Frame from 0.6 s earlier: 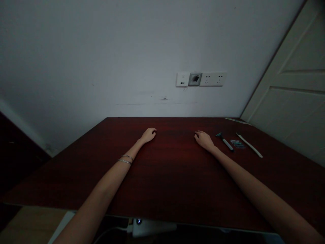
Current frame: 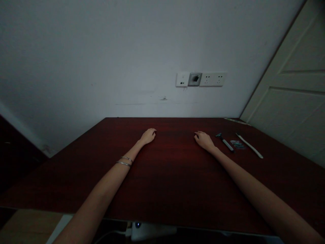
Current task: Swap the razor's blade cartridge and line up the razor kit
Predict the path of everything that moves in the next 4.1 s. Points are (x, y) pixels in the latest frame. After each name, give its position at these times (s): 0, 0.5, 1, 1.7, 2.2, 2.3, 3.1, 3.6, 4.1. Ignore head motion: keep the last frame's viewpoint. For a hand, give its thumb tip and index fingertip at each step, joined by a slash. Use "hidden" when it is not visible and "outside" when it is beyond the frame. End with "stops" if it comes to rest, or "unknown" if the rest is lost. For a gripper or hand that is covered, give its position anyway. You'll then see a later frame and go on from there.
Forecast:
gray and black razor handle: (226, 143) (226, 143) (226, 143) (226, 143) (226, 143) (226, 143) (226, 143) (226, 142) (205, 128)
dark razor blade cartridge: (218, 135) (218, 135) (218, 135) (218, 135) (218, 135) (218, 135) (218, 135) (219, 134) (198, 118)
left hand: (155, 133)/(157, 132) (154, 133)/(157, 132) (155, 133)/(157, 132) (155, 134)/(157, 132) (154, 133)/(156, 132) (154, 133)/(156, 131) (197, 139)/(200, 140) (197, 138)/(199, 141) (195, 129)/(194, 134)
right hand: (196, 136)/(195, 133) (196, 136)/(195, 133) (196, 136)/(195, 133) (196, 136)/(195, 133) (197, 134)/(196, 131) (204, 128)/(203, 125) (235, 144)/(235, 145) (229, 147)/(230, 151) (208, 133)/(208, 136)

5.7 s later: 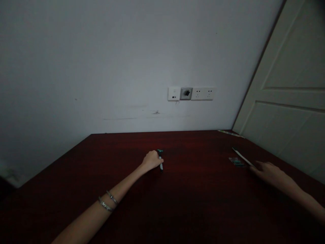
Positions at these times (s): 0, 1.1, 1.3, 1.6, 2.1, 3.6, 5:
white toothbrush: (245, 160) (237, 154) (211, 156) (185, 164) (175, 165) (175, 161) (176, 167)
clear pack of blade cartridges: (237, 162) (237, 162) (237, 162) (237, 162) (237, 162) (235, 161) (183, 160)
left hand: (161, 161)/(159, 163) (162, 157)/(158, 162) (163, 159)/(159, 162) (164, 159)/(160, 162) (163, 160)/(160, 163) (183, 184)/(184, 181) (152, 150)/(153, 150)
right hand: (249, 167)/(251, 166) (240, 160)/(241, 162) (215, 160)/(214, 162) (188, 167)/(185, 167) (176, 170)/(175, 168) (241, 166)/(228, 152) (186, 165)/(178, 149)

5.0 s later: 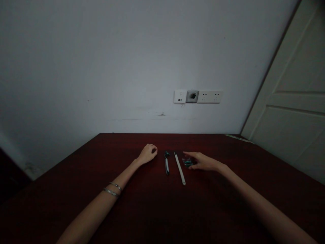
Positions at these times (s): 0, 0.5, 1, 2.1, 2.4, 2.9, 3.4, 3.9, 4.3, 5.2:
gray and black razor handle: (167, 164) (167, 164) (167, 164) (167, 164) (167, 164) (166, 163) (169, 153) (176, 150) (179, 149) (180, 160)
dark razor blade cartridge: (167, 154) (167, 154) (167, 154) (167, 154) (167, 154) (167, 153) (171, 140) (178, 136) (182, 136) (173, 148)
left hand: (157, 151)/(157, 151) (150, 151)/(151, 150) (150, 151)/(151, 150) (159, 153)/(157, 153) (169, 163)/(164, 163) (167, 163)/(164, 164) (171, 152)/(167, 156) (177, 150)/(175, 155) (173, 143)/(171, 150) (168, 138)/(179, 142)
right hand: (190, 168)/(183, 152) (201, 154)/(199, 151) stops

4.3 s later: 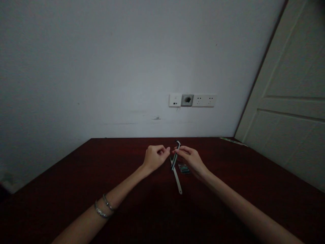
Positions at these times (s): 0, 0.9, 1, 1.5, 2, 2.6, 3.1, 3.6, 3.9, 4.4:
gray and black razor handle: (175, 157) (177, 169) (177, 169) (179, 166) (180, 165) (179, 156) (174, 159) (163, 145) (163, 144) (165, 153)
white toothbrush: (177, 178) (177, 178) (177, 178) (177, 178) (177, 178) (177, 178) (177, 178) (176, 176) (173, 169) (188, 143)
dark razor blade cartridge: (178, 142) (169, 155) (168, 155) (160, 158) (160, 167) stops
left hand: (170, 149)/(167, 157) (165, 143)/(176, 147) (165, 144)/(176, 148) (158, 148)/(166, 152) (155, 149)/(162, 153) (168, 157)/(169, 157) (180, 164)/(179, 163) (168, 149)/(168, 149) (168, 149)/(168, 149) (166, 156)/(167, 153)
right hand: (176, 150)/(175, 149) (173, 156)/(173, 166) (173, 156)/(173, 167) (176, 153)/(173, 161) (177, 153)/(174, 160) (180, 149)/(180, 151) (175, 154)/(175, 155) (175, 173)/(175, 166) (176, 173)/(173, 161) (192, 148)/(190, 137)

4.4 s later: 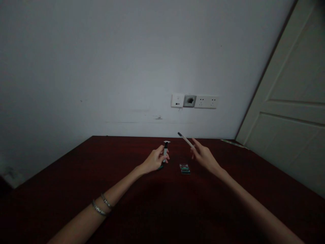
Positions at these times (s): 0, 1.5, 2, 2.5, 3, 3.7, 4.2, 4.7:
white toothbrush: (190, 144) (182, 146) (180, 149) (182, 149) (186, 148) (183, 151) (185, 147) (186, 144)
left hand: (167, 156)/(168, 153) (166, 159)/(170, 158) (168, 160)/(170, 159) (167, 158)/(170, 157) (166, 157)/(168, 156) (166, 157)/(169, 156) (166, 158)/(168, 156) (174, 161)/(172, 157)
right hand: (193, 149)/(191, 138) (195, 151)/(184, 144) (194, 151)/(183, 143) (195, 151)/(183, 143) (196, 151)/(186, 143) (193, 153)/(183, 145) (198, 152)/(186, 144) (198, 151)/(187, 142)

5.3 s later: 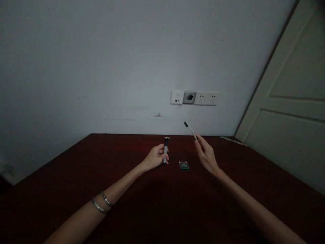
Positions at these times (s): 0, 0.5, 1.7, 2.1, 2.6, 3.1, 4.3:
white toothbrush: (193, 134) (182, 148) (178, 163) (178, 159) (180, 150) (178, 157) (172, 158)
right hand: (197, 144)/(192, 136) (183, 158)/(181, 163) (180, 165)/(180, 174) (179, 165)/(179, 174) (179, 161)/(178, 169) (177, 163)/(177, 172) (173, 163)/(173, 172)

